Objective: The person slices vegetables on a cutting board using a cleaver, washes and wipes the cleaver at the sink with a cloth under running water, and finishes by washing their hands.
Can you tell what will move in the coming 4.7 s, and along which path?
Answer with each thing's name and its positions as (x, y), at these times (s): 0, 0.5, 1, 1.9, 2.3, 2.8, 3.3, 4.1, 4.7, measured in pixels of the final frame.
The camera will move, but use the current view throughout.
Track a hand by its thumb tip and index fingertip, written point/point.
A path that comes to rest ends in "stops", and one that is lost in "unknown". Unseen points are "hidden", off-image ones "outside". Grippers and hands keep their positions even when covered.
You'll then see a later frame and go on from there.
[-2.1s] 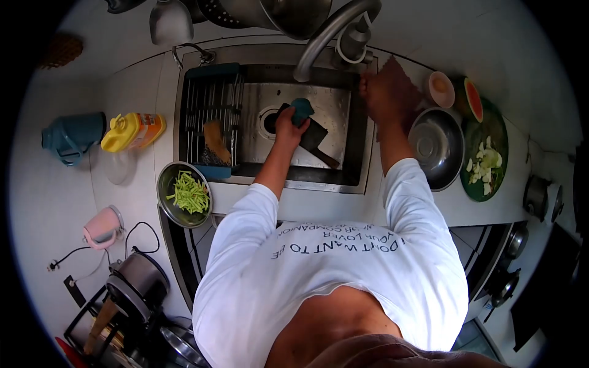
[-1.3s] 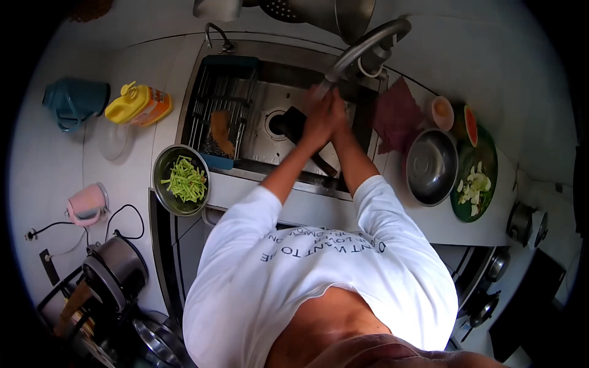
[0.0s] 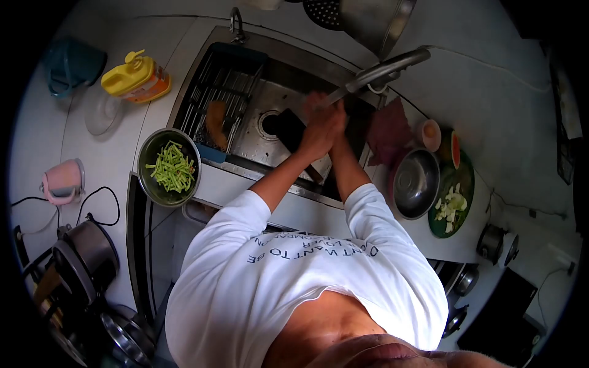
left hand: (335, 128)/(336, 116) (332, 108)/(329, 98) (322, 105)/(318, 93) (321, 104)/(315, 87) (317, 100)/(308, 89) (309, 121)/(302, 106) (319, 118)/(311, 103) (322, 106)/(320, 93) (302, 115)/(306, 96)
right hand: (334, 99)/(321, 91) (329, 104)/(314, 94) (321, 106)/(301, 100) (322, 106)/(305, 98) (319, 107)/(309, 100) (312, 99)/(308, 97) (327, 96)/(326, 100) (336, 100)/(319, 93) (333, 101)/(315, 93)

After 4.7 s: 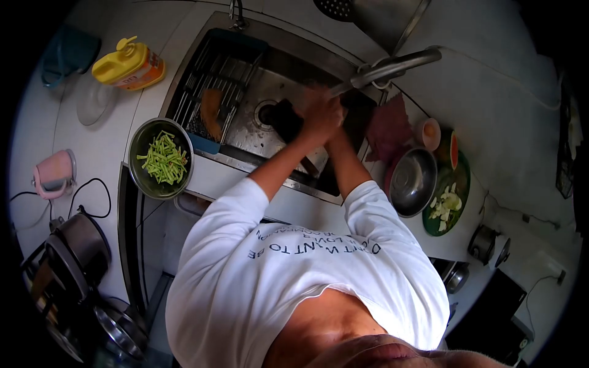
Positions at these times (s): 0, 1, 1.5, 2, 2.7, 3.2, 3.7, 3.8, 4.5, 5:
cleaver with dark blade and wooden handle: (287, 122) (287, 122) (287, 122) (287, 122) (287, 122) (293, 126) (305, 117) (311, 119) (323, 139) (321, 117)
teal cleaning cloth: hidden hidden hidden (316, 108) (330, 111) (337, 125) (348, 138) (341, 128) (340, 100) (337, 124)
left hand: (301, 107)/(306, 88) (319, 91)/(302, 72) (312, 121)/(304, 98) (318, 113)/(311, 99) (352, 120)/(339, 124) (305, 142)/(301, 138) (302, 140)/(298, 139) (304, 139)/(301, 135) (312, 178)/(305, 164) (321, 158)/(314, 145)
right hand: (335, 95)/(316, 85) (324, 100)/(315, 91) (316, 93)/(310, 92) (326, 90)/(321, 93) (346, 113)/(330, 105) (351, 121)/(345, 117) (350, 144)/(353, 129) (341, 135)/(344, 121) (344, 100)/(344, 96) (326, 143)/(328, 123)

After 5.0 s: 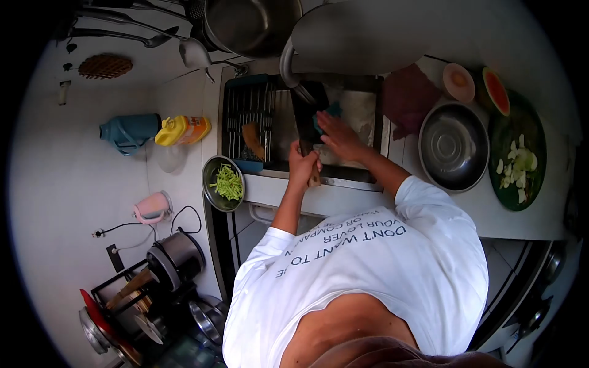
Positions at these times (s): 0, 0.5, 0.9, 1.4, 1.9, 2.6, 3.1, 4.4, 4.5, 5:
cleaver with dark blade and wooden handle: (308, 118) (312, 129) (318, 136) (312, 132) (316, 138) (303, 129) (294, 122) (287, 140) (285, 143) (292, 148)
teal cleaning cloth: (327, 117) (330, 109) (325, 97) (337, 107) (334, 109) (321, 116) (325, 99) (324, 92) (327, 94) (309, 102)
left hand: (317, 152)/(309, 143) (316, 159)/(310, 154) (318, 168)/(311, 157) (311, 168)/(304, 148) (304, 168)/(305, 159) (297, 166)/(295, 154) (283, 151)/(285, 141) (277, 183)/(270, 174) (277, 188)/(269, 179) (287, 191)/(279, 183)
right hand: (323, 138)/(319, 119) (331, 112)/(327, 104) (318, 106)/(319, 96) (338, 103)/(339, 101) (317, 128)/(319, 119) (314, 142)/(308, 128) (309, 110)/(303, 107) (336, 79)/(326, 76) (345, 83)/(334, 80) (303, 85)/(298, 87)

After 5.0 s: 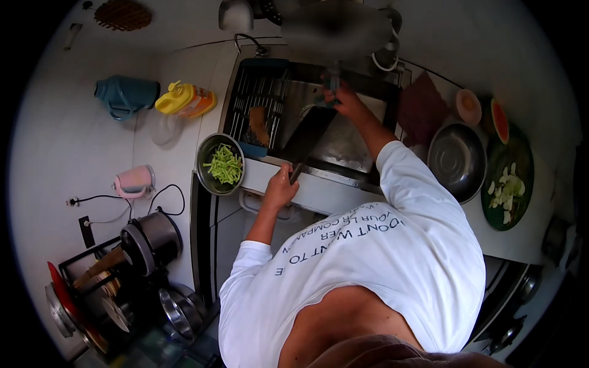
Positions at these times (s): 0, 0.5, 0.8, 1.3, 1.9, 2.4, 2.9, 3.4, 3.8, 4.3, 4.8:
cleaver with dark blade and wooden handle: (306, 137) (315, 129) (323, 129) (319, 122) (338, 113) (317, 125) (320, 123) (327, 133) (317, 119) (311, 115) (333, 130)
teal cleaning cloth: (331, 96) (337, 93) (321, 110) (337, 95) (303, 137) (329, 99) (341, 94) (347, 100) (335, 95) (323, 94) (331, 89)
left hand: (296, 180)/(289, 170) (303, 170)/(300, 159) (309, 162)/(309, 150) (303, 160)/(303, 148) (305, 160)/(304, 148) (303, 161)/(300, 149) (304, 166)/(298, 153) (313, 170)/(309, 152) (311, 163)/(305, 148) (305, 148)/(304, 141) (319, 161)/(319, 152)
right hand: (330, 77)/(323, 79) (335, 80)/(332, 85) (319, 108)/(320, 110) (335, 104)/(330, 94) (301, 137)/(293, 131) (328, 106)/(327, 99) (348, 95)/(346, 92) (354, 87)/(346, 87) (339, 78)/(331, 80) (323, 85)/(326, 83) (325, 88)/(327, 78)

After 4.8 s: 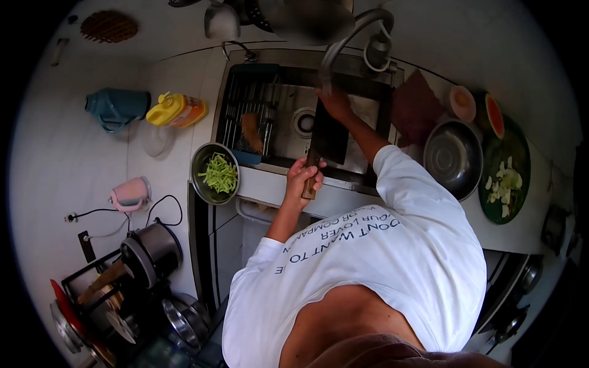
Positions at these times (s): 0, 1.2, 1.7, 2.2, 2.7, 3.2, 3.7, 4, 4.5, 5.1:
cleaver with dark blade and wooden handle: (327, 136) (312, 125) (310, 111) (319, 125) (325, 131) (328, 128) (321, 121) (330, 113) (326, 105) (315, 97)
teal cleaning cloth: (323, 93) hidden (296, 128) (319, 102) hidden hidden hidden (321, 136) (318, 138) (325, 115)
left hand: (314, 168)/(314, 159) (307, 156)/(306, 149) (300, 142)/(300, 139) (316, 155)/(312, 148) (313, 160)/(311, 151) (319, 161)/(314, 151) (328, 151)/(321, 139) (326, 145)/(320, 138) (314, 135)/(312, 133) (320, 117)/(318, 107)
right hand: (317, 92)/(318, 82) (310, 86)/(311, 90) (291, 130)/(289, 122) (317, 108)/(317, 98) (318, 102)/(322, 87) (337, 99)/(337, 86) (323, 123)/(321, 122) (332, 127)/(331, 128) (332, 112)/(330, 114) (328, 115)/(326, 116)

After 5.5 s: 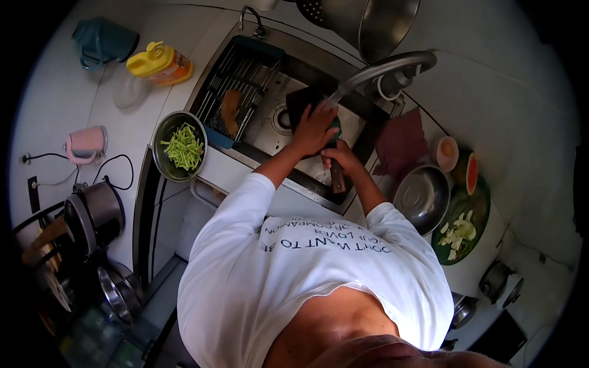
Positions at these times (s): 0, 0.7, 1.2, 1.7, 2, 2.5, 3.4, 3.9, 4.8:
cleaver with dark blade and wooden handle: (308, 110) (327, 146) (322, 147) (322, 138) (315, 146) (321, 143) (320, 136) (316, 125) (308, 115)
teal cleaning cloth: (333, 126) (333, 110) (319, 109) (310, 107) (306, 106) (314, 102) (312, 135) (310, 153) (305, 149)
left hand: (334, 129)/(335, 110) (334, 112)/(327, 109) (322, 105)/(321, 98) (312, 90)/(313, 89) (303, 103)/(299, 103) (311, 106)/(310, 97) (283, 97)/(300, 97) (305, 138)/(305, 132) (300, 132)/(301, 127)
right hand: (322, 151)/(322, 147) (335, 161)/(334, 155) (331, 170)/(328, 156) (338, 169)/(333, 156) (330, 178)/(325, 167) (332, 168)/(328, 158) (340, 161)/(336, 158) (336, 134)/(336, 135) (395, 112)/(394, 111)

